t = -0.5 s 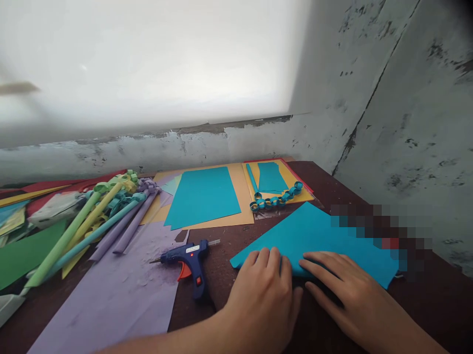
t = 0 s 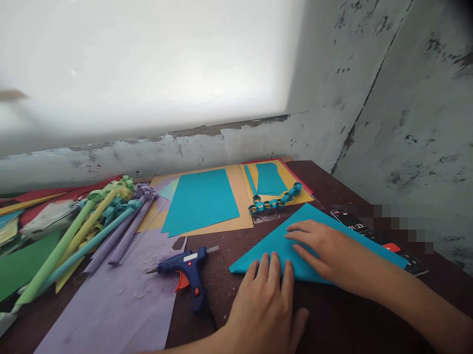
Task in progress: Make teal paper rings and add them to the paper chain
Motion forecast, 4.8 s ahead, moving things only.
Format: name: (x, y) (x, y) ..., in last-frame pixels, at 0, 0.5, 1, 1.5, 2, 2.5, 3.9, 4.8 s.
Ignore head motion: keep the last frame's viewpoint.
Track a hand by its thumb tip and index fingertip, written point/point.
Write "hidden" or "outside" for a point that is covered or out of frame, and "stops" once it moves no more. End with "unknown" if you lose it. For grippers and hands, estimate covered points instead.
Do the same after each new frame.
left hand: (306, 310)/(291, 264) (302, 311)/(282, 262) (302, 316)/(281, 261) (302, 317)/(280, 261) (306, 319)/(282, 261) (302, 319)/(278, 266) (291, 318)/(271, 264) (292, 317)/(263, 267)
right hand: (297, 247)/(286, 243) (292, 248)/(281, 238) (293, 246)/(283, 235) (296, 242)/(286, 232) (299, 246)/(289, 235) stops

